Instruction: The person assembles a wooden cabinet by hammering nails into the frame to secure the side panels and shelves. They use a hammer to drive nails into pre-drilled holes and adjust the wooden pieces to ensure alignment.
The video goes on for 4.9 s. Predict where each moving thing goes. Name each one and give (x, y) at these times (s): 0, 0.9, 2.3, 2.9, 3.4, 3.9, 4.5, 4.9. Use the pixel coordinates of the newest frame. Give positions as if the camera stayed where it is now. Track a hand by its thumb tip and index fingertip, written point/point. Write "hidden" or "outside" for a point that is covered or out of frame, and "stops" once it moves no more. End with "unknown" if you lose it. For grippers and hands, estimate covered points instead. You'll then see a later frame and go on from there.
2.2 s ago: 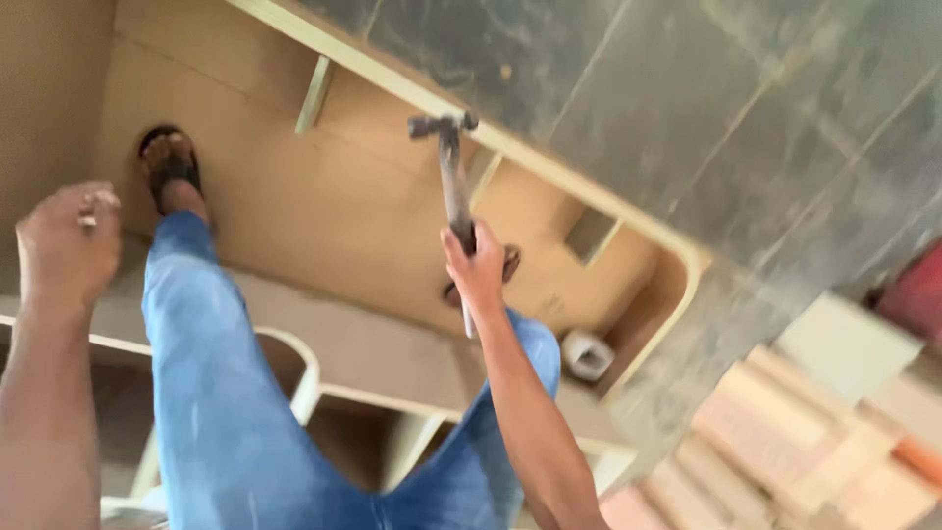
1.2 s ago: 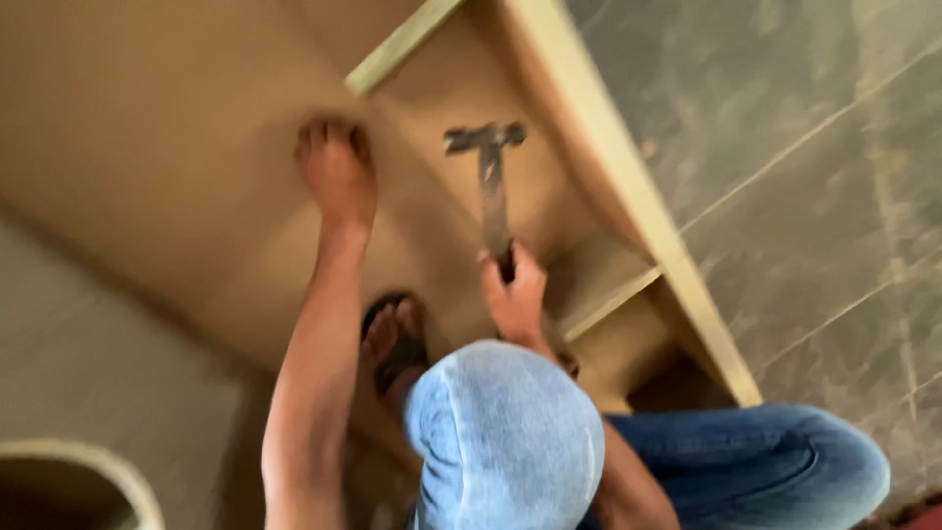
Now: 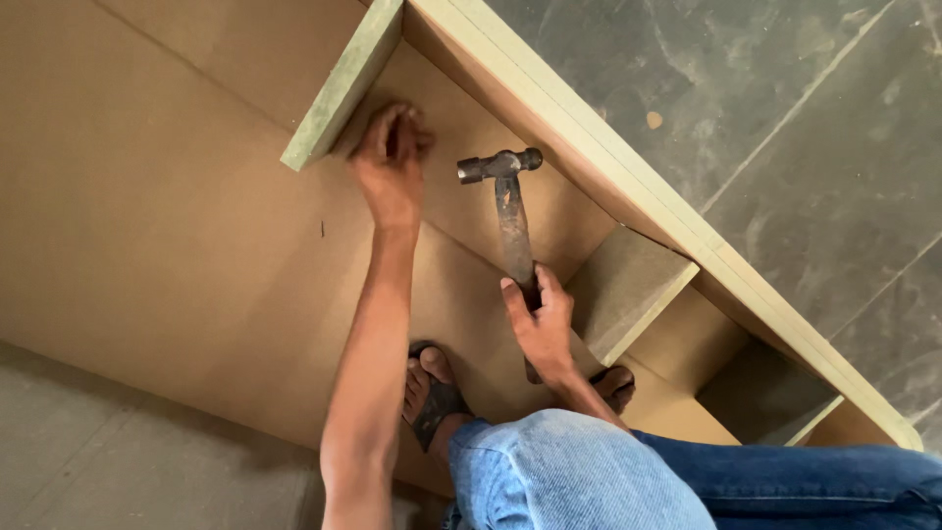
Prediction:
ball-peen hammer with wooden handle: (514, 236) (490, 181) (481, 186) (434, 162) (430, 150) (430, 153) (449, 171) (453, 195)
left hand: (405, 116)/(412, 109) (408, 78)/(396, 63) (422, 215)/(348, 170) (402, 212)/(349, 174) (392, 217)/(352, 178) (380, 219)/(346, 179) stops
right hand: (507, 281)/(512, 274) (492, 248)/(517, 213) (483, 258)/(502, 202) (453, 234)/(459, 181) (456, 234)/(455, 175) (450, 238)/(453, 179) (456, 237)/(471, 191) (454, 252)/(470, 217)

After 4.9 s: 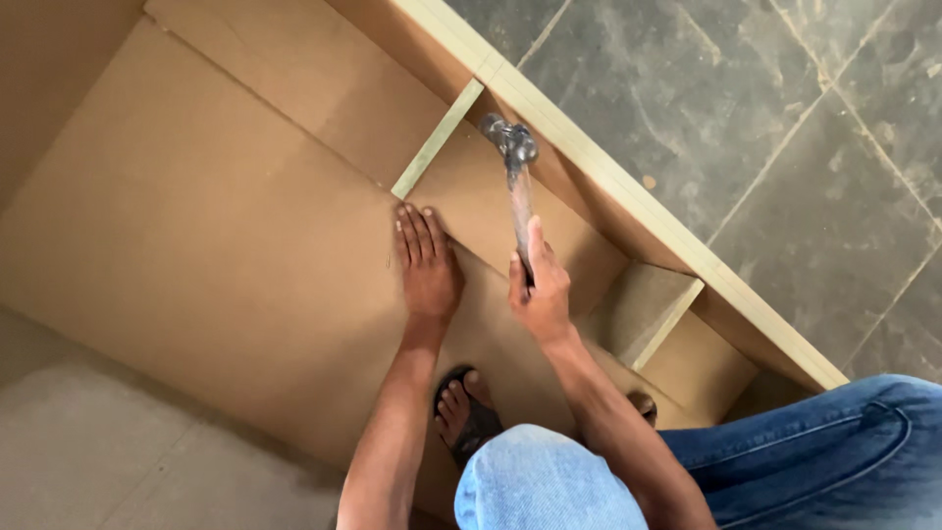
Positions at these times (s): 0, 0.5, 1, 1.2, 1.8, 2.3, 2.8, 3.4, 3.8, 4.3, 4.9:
ball-peen hammer with wooden handle: (521, 206) (498, 178) (510, 183) (493, 176) (509, 201) (517, 179) (505, 179) (523, 211) (519, 225) stops
small metal nail: (390, 258) (390, 258) (390, 258) (390, 258) (390, 258) (390, 258) (390, 258) (390, 258) (405, 240) (425, 217) (415, 200)
left hand: (444, 242)/(424, 207) (442, 239)/(424, 204) (443, 239)/(425, 205) (442, 239)/(424, 206) (442, 241)/(421, 205) (442, 236)/(420, 202) (443, 235)/(422, 201) (372, 258)/(362, 240) (395, 261)/(392, 257) (422, 217)/(423, 203) (418, 201)/(418, 193)
right hand: (517, 253)/(537, 219) (512, 249)/(518, 199) (517, 243)/(529, 198) (509, 241)/(511, 190) (506, 244)/(516, 237) (510, 225)/(518, 216) (504, 223)/(513, 215) (519, 251)/(528, 255) (517, 263)/(522, 267) stops

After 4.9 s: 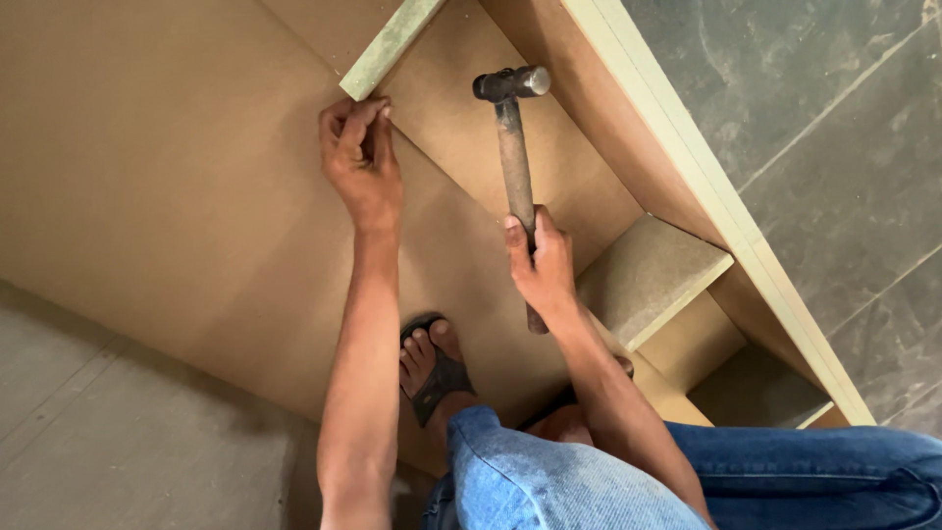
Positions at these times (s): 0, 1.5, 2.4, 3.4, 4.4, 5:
ball-peen hammer with wooden handle: (517, 172) (467, 169) (446, 170) (473, 161) (465, 188) (466, 177)
left hand: (384, 115)/(384, 105) (392, 112)/(386, 100) (444, 203)/(421, 161) stops
right hand: (508, 219)/(517, 226) (483, 228)/(495, 184) (475, 238)/(482, 192) (484, 232)/(500, 208) (470, 233)/(489, 215) (472, 234)/(488, 209)

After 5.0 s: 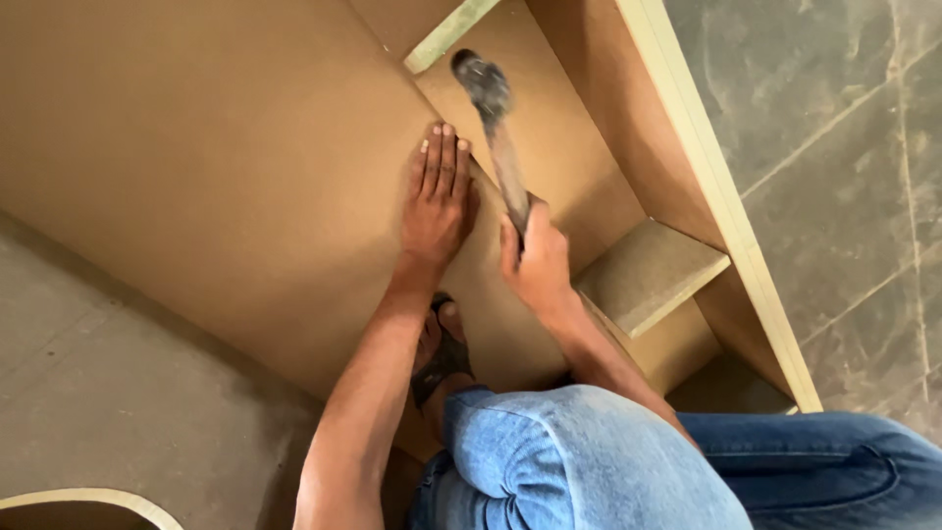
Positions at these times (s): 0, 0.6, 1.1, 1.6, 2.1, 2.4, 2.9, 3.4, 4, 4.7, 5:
ball-peen hammer with wooden handle: (505, 159) (483, 140) (484, 141) (505, 161) (487, 160) (506, 177) (487, 170) (499, 158) (474, 153) (487, 153) (475, 142)
right hand: (505, 212)/(521, 191) (491, 208)/(510, 194) (495, 205)/(513, 186) (508, 209)/(536, 195) (484, 205)/(501, 194) (492, 219)/(504, 207) (482, 214)/(497, 200) (488, 210)/(502, 206) (480, 202)/(497, 193) (488, 210)/(513, 160) (483, 197)/(495, 145)

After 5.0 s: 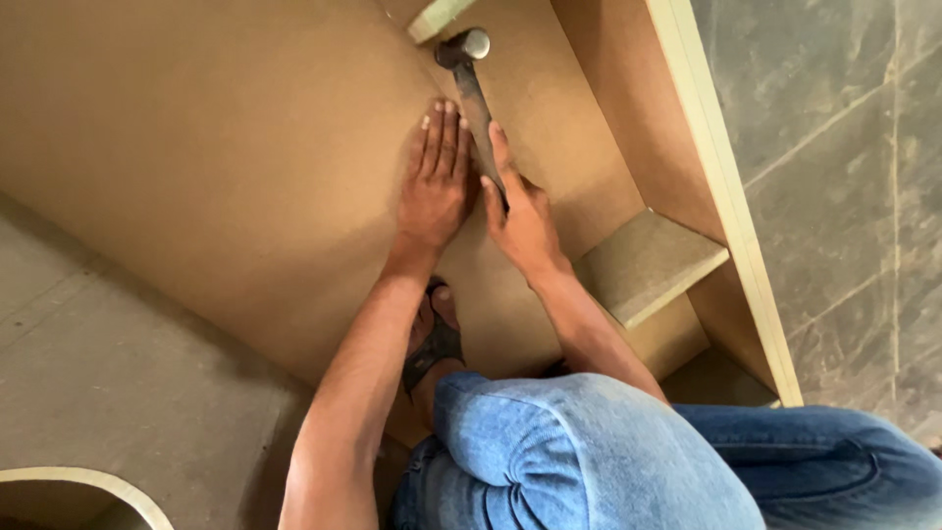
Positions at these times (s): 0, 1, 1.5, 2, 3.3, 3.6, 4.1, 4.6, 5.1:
ball-peen hammer with wooden handle: (478, 118) (474, 117) (525, 157) (490, 137) (549, 146) (547, 135) (573, 151) (567, 172) (559, 63)
left hand: (469, 163)/(460, 116) (459, 163)/(453, 117) (457, 121)/(437, 66) (459, 155)/(459, 107) (463, 111)/(453, 48) (460, 102)/(453, 47) (479, 120)/(491, 62) (528, 65)/outside (485, 121)/(496, 60)
right hand: (484, 177)/(499, 121) (481, 175)/(491, 123) (517, 202)/(549, 150) (493, 200)/(515, 143) (537, 192)/(563, 176) (531, 175)/(542, 162) (553, 187)/(580, 155) (534, 217)/(552, 209) (538, 141)/(577, 85)

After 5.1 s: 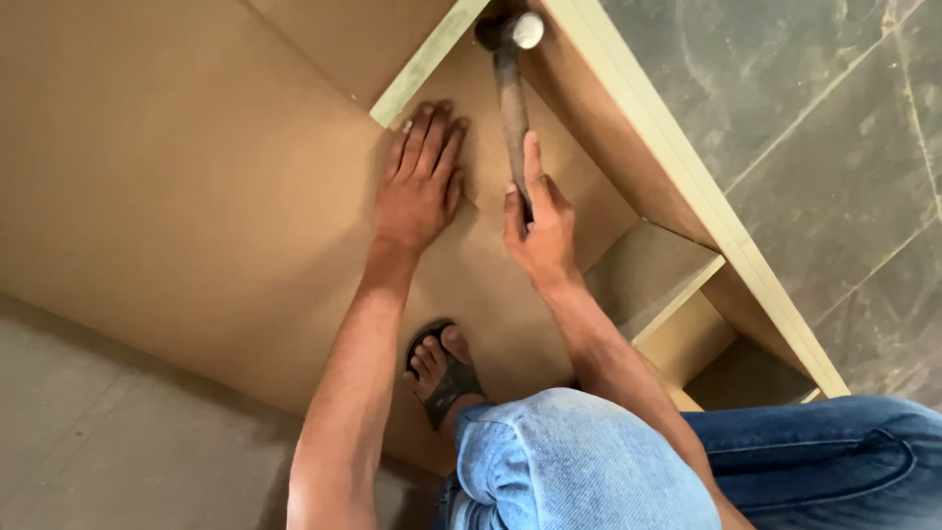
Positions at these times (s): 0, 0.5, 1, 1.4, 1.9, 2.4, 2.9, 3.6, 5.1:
ball-peen hammer with wooden handle: (514, 115) (522, 107) (522, 186) (539, 196) (525, 162) (716, 278) outside (620, 495) (605, 477)
left hand: (459, 171)/(458, 116) (460, 175)/(460, 120) (472, 189)/(483, 156) (450, 183)/(446, 166) (461, 179)/(461, 136) (459, 199)/(468, 155) (411, 178)/(403, 162) (760, 328)/(807, 317) (740, 290)/(729, 281)
right hand: (509, 186)/(533, 134) (520, 185)/(543, 139) (516, 220)/(516, 176) (500, 198)/(506, 180) (490, 214)/(508, 163) (654, 355)/(663, 318) outside (569, 481)/(566, 487) (645, 421)/(640, 421)

